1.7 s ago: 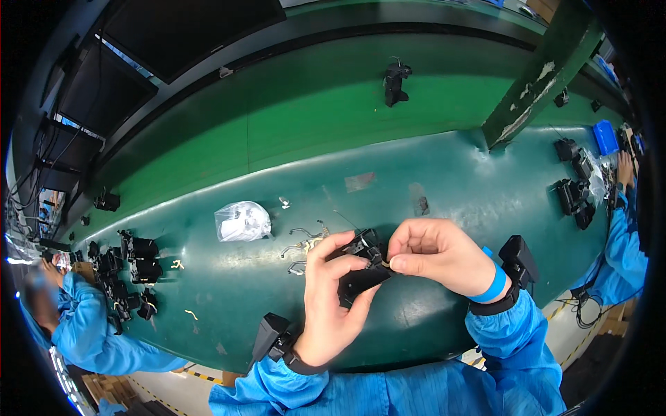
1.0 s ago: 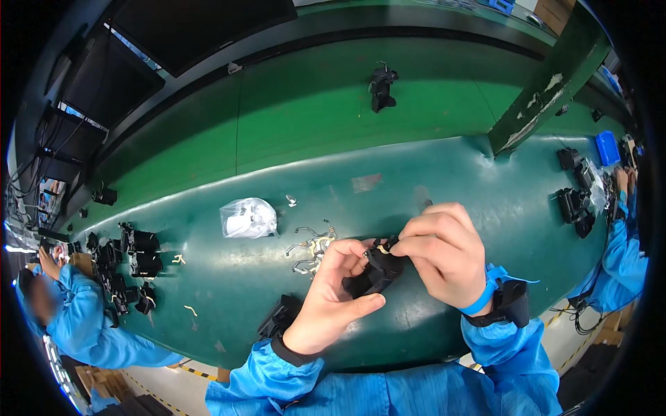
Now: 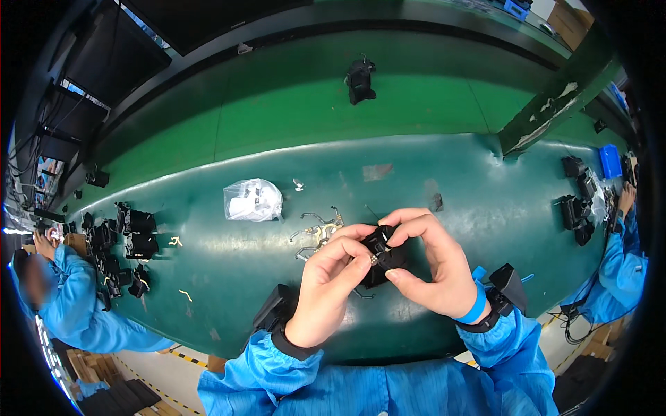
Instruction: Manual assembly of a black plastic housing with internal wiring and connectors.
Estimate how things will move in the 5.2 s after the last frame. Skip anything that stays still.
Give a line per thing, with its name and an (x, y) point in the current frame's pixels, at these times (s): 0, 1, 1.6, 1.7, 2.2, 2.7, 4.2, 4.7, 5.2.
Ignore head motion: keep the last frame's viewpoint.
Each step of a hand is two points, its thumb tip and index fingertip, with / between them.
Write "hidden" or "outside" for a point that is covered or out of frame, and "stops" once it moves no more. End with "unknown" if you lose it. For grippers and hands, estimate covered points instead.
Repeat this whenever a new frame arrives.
black plastic housing: (381, 257) (374, 265) (371, 267) (372, 266) (374, 266) (382, 248) (350, 92) stops
black plastic housing: hidden hidden hidden hidden hidden (528, 97) (528, 97) (473, 81) (412, 189)
thin flex cable with connectors: (377, 253) (376, 263) (375, 275) (376, 274) (380, 273) (396, 256) hidden (242, 98) (242, 98)
left hand: (368, 259)/(369, 264) (365, 266)/(364, 267) (364, 266)/(358, 264) (364, 267)/(358, 266) (352, 271)/(353, 264) (362, 268)/(377, 246) (288, 232)/(283, 208) (311, 229)/(309, 221) (363, 274)/(356, 264)
right hand: (391, 276)/(393, 248) (391, 286)/(390, 262) (387, 289)/(389, 274) (387, 288)/(390, 276) (378, 288)/(382, 255) (397, 268)/(400, 237) (377, 80)/(393, 42) (473, 88)/(496, 75) (412, 204)/(425, 149)

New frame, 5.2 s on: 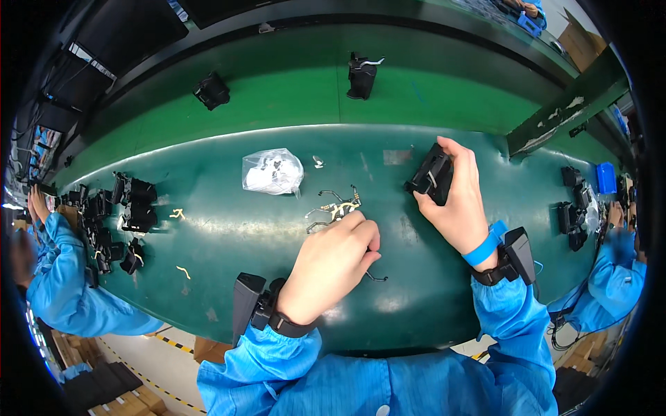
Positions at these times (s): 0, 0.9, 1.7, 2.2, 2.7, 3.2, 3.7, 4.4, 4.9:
black plastic housing: (432, 175) (429, 174) (429, 174) (429, 174) (429, 174) (429, 174) (399, 244) (404, 217) (413, 224)
thin flex cable with connectors: hidden (405, 250) (418, 244) (426, 229) (410, 242) (366, 231) (375, 219) (390, 196) (409, 191)
left hand: (375, 257)/(370, 246) (389, 265)/(395, 255) (345, 232)/(350, 225) (253, 179)/(250, 174) (393, 271)/(408, 258) (361, 239)/(359, 235) (370, 238)/(344, 187) (335, 277)/(357, 200) (372, 262)/(395, 213)
right hand: (424, 193)/(442, 141) (407, 264)/(405, 256) (403, 256)/(414, 251) (419, 246)/(428, 245) (417, 252)/(414, 263) (427, 202)/(454, 150) (415, 231)/(385, 230) (387, 252)/(430, 190) (387, 261)/(439, 198)

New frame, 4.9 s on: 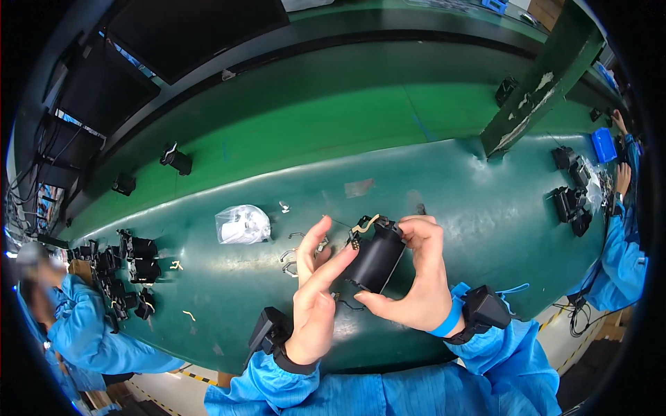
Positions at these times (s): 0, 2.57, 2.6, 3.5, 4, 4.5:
black plastic housing: (375, 257) (350, 275) (350, 275) (356, 259) (366, 256) (360, 267)
thin flex cable with connectors: (364, 226) (334, 256) (334, 256) (351, 233) (365, 232) (367, 245)
left hand: (322, 304)/(354, 249) (330, 263)/(303, 275) (331, 264)/(304, 276) (350, 283)/(348, 249) (352, 284)/(349, 257) (360, 279)/(339, 255)
right hand: (358, 293)/(400, 226) (354, 300)/(357, 254) (355, 299)/(355, 254) (353, 293)/(374, 230) (365, 282)/(367, 238) (360, 294)/(356, 253)

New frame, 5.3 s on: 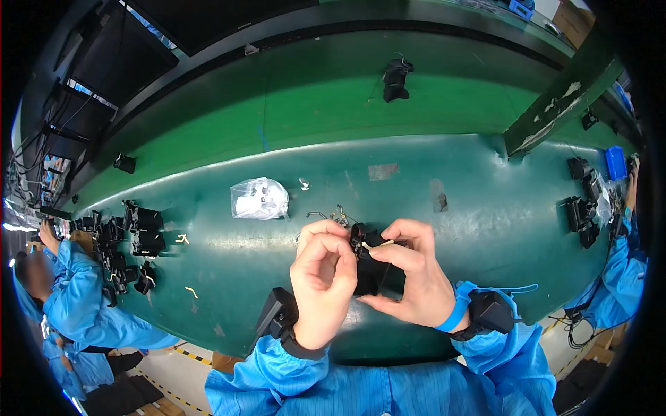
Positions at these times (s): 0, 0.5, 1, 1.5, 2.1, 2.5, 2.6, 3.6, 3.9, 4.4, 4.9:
black plastic housing: (373, 262) (372, 260) (368, 253) (387, 265) (379, 261) (378, 267) (376, 268) (373, 274) (372, 270) (374, 263) (374, 258)
thin flex cable with connectors: (377, 245) (381, 247) (383, 239) (399, 249) (387, 237) (380, 252) (378, 252) hidden hidden hidden hidden
left hand: (352, 254)/(353, 253) (355, 255)/(354, 261) (385, 271)/(353, 250) (400, 291)/(374, 262) (385, 283)/(372, 258) (376, 270)/(370, 266) (375, 271)/(369, 266) (369, 270)/(363, 269) (368, 264)/(357, 257) stops
right hand: (365, 296)/(370, 248) (371, 290)/(367, 253) (402, 275)/(410, 216) (418, 249)/(417, 243) (395, 278)/(400, 240) (392, 282)/(391, 254) (392, 282)/(390, 256) (391, 289)/(385, 267) (389, 288)/(387, 267) (391, 283)/(396, 259) (391, 282)/(393, 259)

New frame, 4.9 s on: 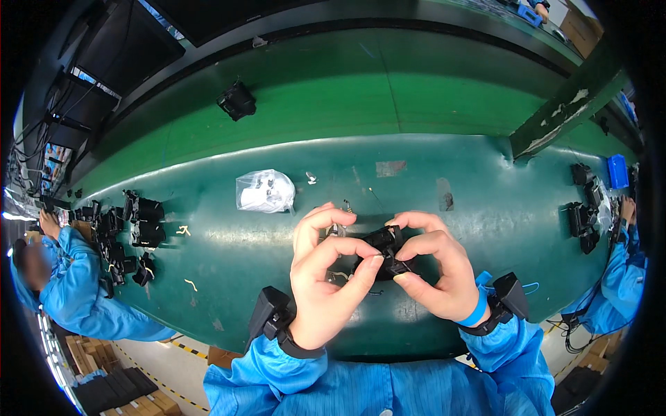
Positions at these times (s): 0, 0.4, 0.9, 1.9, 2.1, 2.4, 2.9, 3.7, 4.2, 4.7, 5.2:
black plastic housing: (381, 254) (381, 253) (388, 258) (378, 133) (376, 88) (191, 118) stops
thin flex cable with connectors: hidden hidden (411, 257) (388, 123) (380, 78) (268, 87) stops
thin flex cable with connectors: hidden hidden hidden hidden hidden hidden (346, 217) (379, 244) (375, 241) (346, 229) (300, 212)
bunch of flex cables: (335, 230) (335, 230) (335, 230) (335, 230) (335, 230) (335, 230) (333, 234) (349, 221) (349, 221) (349, 221) (337, 230)
left hand: (373, 260)/(367, 255) (375, 264)/(371, 260) (364, 265)/(370, 257) (308, 239)/(300, 207) (317, 234)/(312, 205) (278, 217)/(272, 195) (313, 217)/(312, 207) (374, 247)/(375, 235) (368, 246)/(367, 239) (323, 223)/(325, 220) (290, 218)/(293, 213)
right hand: (396, 279)/(400, 256) (394, 280)/(396, 261) (394, 281)/(409, 243) (378, 138)/(393, 88) (373, 91)/(383, 58) (389, 118)/(393, 85) (359, 221)/(359, 213) (387, 247)/(390, 244) (388, 242)/(389, 230) (372, 255)/(371, 236) (359, 242)/(356, 191)

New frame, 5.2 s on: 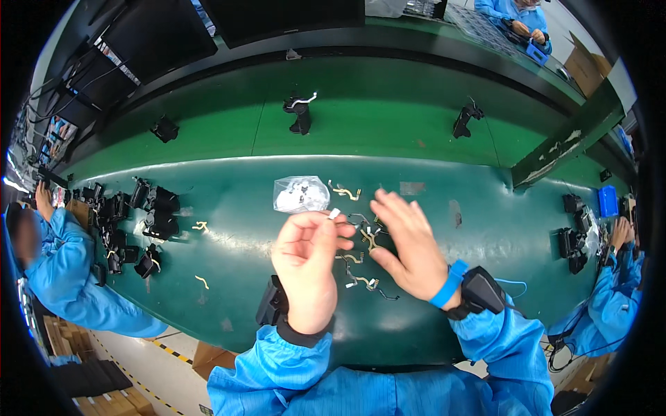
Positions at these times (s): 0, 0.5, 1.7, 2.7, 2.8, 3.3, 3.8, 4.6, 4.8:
black plastic housing: hidden hidden hidden hidden hidden hidden (563, 141) (431, 355) (416, 322)
thin flex cable with connectors: (336, 216) (359, 228) (305, 211) (349, 245) (361, 246) (321, 240) hidden hidden hidden
left hand: (327, 220)/(328, 217) (356, 242)/(352, 233) (308, 224)/(301, 216) (342, 244)/(337, 245) (349, 247)/(344, 247) (308, 234)/(311, 243) (302, 232)/(295, 220) (407, 329)/(373, 272) (389, 302)/(344, 263)
right hand: (376, 250)/(378, 204) (370, 242)/(372, 228) (318, 237)/(312, 211) (367, 245)/(368, 235) (382, 251)/(383, 241) (546, 144)/(557, 143) (562, 138)/(561, 134) (465, 345)/(444, 350) (405, 363)/(465, 318)

